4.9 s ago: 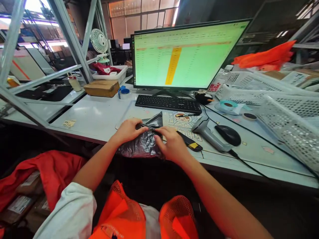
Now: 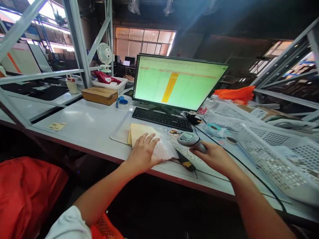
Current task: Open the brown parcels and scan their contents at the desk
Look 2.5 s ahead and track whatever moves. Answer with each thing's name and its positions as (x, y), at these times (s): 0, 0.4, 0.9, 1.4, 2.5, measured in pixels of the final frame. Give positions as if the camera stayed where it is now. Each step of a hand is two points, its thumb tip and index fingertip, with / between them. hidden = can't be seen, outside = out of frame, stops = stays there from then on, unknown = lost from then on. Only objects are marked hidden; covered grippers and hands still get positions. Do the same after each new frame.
white and yellow plastic pouch: (152, 141) (146, 145) (142, 146) (137, 147) (147, 179)
gray handheld barcode scanner: (187, 147) (179, 146) (162, 146) (188, 134) (203, 163)
left hand: (158, 158)/(156, 140) (136, 154)/(131, 155) (130, 153)/(130, 156) (125, 147)/(123, 153) (124, 180)/(128, 173)

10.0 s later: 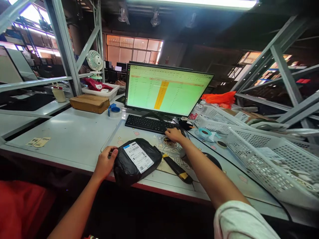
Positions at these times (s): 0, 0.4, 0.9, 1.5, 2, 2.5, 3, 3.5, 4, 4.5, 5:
gray handheld barcode scanner: (184, 154) (184, 154) (186, 146) (181, 144) (194, 162) stops
black plastic mailer with white label: (137, 161) (137, 160) (136, 160) (137, 160) (136, 162) (137, 161) (138, 155) (129, 145) (131, 145) (138, 157) (142, 155)
black and yellow utility knife: (177, 169) (177, 169) (177, 169) (177, 169) (177, 169) (177, 169) (169, 162) (147, 145) (153, 156) (178, 167) (184, 173)
left hand: (117, 149)/(118, 150) (116, 149)/(118, 149) (116, 150)/(117, 150) (115, 150)/(116, 149) (117, 153)/(117, 150) (116, 152)/(116, 148) (131, 166)/(131, 158) (107, 132)/(109, 139) (109, 132)/(115, 139) (120, 137)/(120, 137) (140, 156)/(140, 155)
right hand: (164, 132)/(167, 134) (184, 141)/(185, 140) (186, 154)/(190, 155) (181, 151)/(183, 153) (182, 135)/(180, 131) (166, 133)/(169, 131) (172, 166)/(167, 156) (149, 149)/(138, 140) (156, 158)/(148, 152) (179, 171)/(174, 158) unknown

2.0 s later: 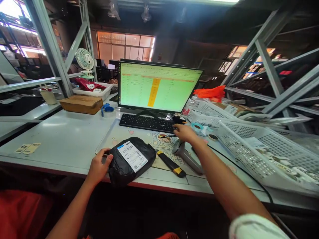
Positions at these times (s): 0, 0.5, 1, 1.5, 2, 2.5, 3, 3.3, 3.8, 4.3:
black plastic mailer with white label: (131, 161) (132, 160) (132, 154) (124, 144) (126, 144) (133, 155) (137, 153) (135, 156) stops
black and yellow utility knife: (171, 164) (171, 164) (164, 158) (140, 144) (148, 154) (172, 162) (178, 168) stops
left hand: (112, 153)/(112, 150) (111, 153)/(110, 149) (125, 166)/(125, 157) (101, 132)/(103, 140) (103, 133)/(109, 140) (114, 137)/(115, 137) (135, 155)/(135, 153) (134, 153)/(134, 151) (132, 150)/(131, 149) (132, 154)/(127, 161)
right hand: (175, 131)/(174, 128) (161, 130)/(163, 127) (166, 162)/(162, 152) (142, 148)/(131, 139) (150, 156)/(143, 151) (172, 166)/(167, 154) unknown

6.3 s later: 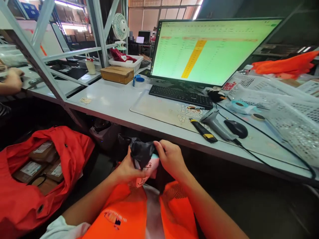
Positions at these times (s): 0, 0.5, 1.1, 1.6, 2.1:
gray handheld barcode scanner: (218, 125) (218, 125) (218, 125) (225, 107) (215, 101)
white and pale blue product pack: (149, 169) (150, 152) (168, 114) (169, 117) (169, 118)
left hand: (147, 172)/(141, 146) (133, 147)/(137, 138) (173, 136)/(180, 121) (161, 125)/(156, 108) (160, 132)/(157, 109)

